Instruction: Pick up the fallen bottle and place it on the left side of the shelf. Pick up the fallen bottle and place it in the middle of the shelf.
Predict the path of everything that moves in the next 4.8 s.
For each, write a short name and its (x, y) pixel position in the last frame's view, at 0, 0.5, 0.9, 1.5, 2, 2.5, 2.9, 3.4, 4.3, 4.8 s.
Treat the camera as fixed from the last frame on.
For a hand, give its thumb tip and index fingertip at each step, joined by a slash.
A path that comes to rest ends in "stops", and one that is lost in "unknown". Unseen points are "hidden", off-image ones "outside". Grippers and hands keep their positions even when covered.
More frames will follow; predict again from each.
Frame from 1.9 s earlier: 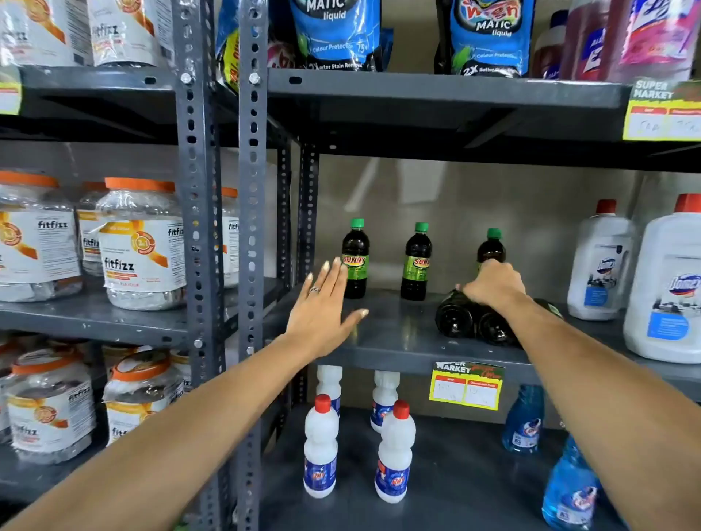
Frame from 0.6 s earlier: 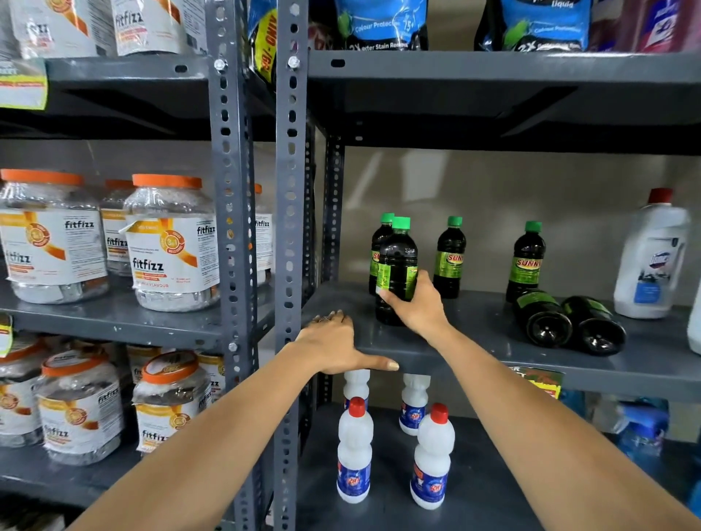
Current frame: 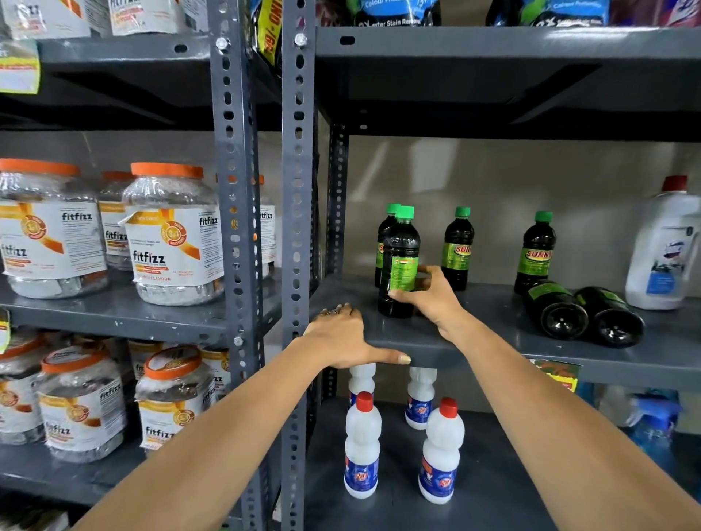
dark Sunny bottle with green cap and label: (554, 310) (554, 310) (554, 310) (554, 310) (554, 310) (545, 310) (516, 269) (492, 269) (478, 267) (480, 266)
left hand: (409, 359)/(378, 312) (407, 359)/(369, 305) (408, 361)/(367, 308) (408, 359)/(365, 311) (445, 349)/(425, 316) (479, 356)/(450, 316) (486, 359)/(442, 312) (484, 358)/(443, 312) (483, 357)/(443, 313) (520, 360)/(490, 322)
right hand: (390, 296)/(413, 270) (389, 299)/(410, 271) (390, 298)/(403, 275) (391, 301)/(411, 274) (545, 274)/(561, 270) (526, 286)/(546, 288) (501, 272)/(538, 255) (478, 288)/(503, 267) (469, 300)/(487, 274) (582, 245)/(600, 256)

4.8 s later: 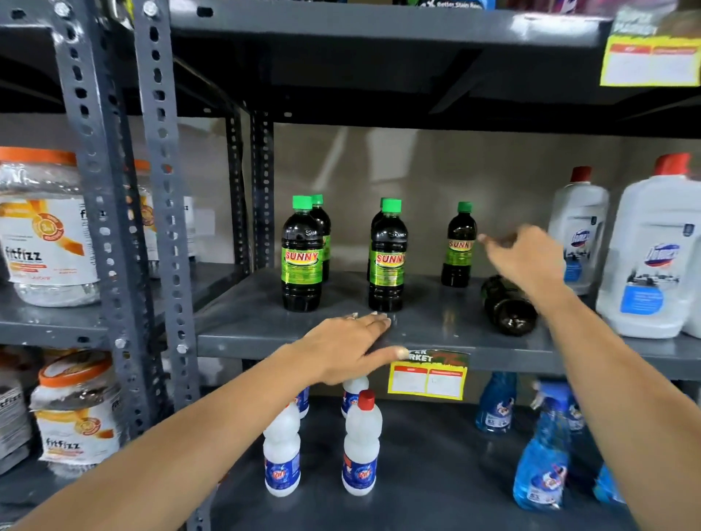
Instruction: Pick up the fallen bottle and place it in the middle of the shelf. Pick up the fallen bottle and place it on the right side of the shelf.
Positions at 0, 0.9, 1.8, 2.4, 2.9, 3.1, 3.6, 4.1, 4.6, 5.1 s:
dark Sunny bottle with green cap and label: (387, 257) (387, 257) (387, 257) (387, 257) (389, 256) (388, 256) (404, 264) stops
dark Sunny bottle with green cap and label: (508, 304) (496, 263) (485, 262) (486, 262) (487, 262) (486, 261) (496, 270) stops
left hand: (403, 352)/(391, 314) (460, 355)/(437, 310) (461, 353)/(437, 308) (462, 353)/(438, 308) (400, 293)/(358, 269) (407, 296)/(377, 279) (419, 306)/(396, 283) (392, 316)/(359, 293) (297, 346)/(257, 295) (296, 347)/(259, 296)
right hand: (478, 234)/(500, 246) (481, 282)/(502, 257) (472, 290)/(494, 260) (466, 288)/(494, 265) (467, 288)/(500, 263) (469, 291)/(494, 271) (478, 306)/(499, 282) (510, 251)/(522, 256) (289, 279)/(318, 259) (276, 287)/(302, 275)

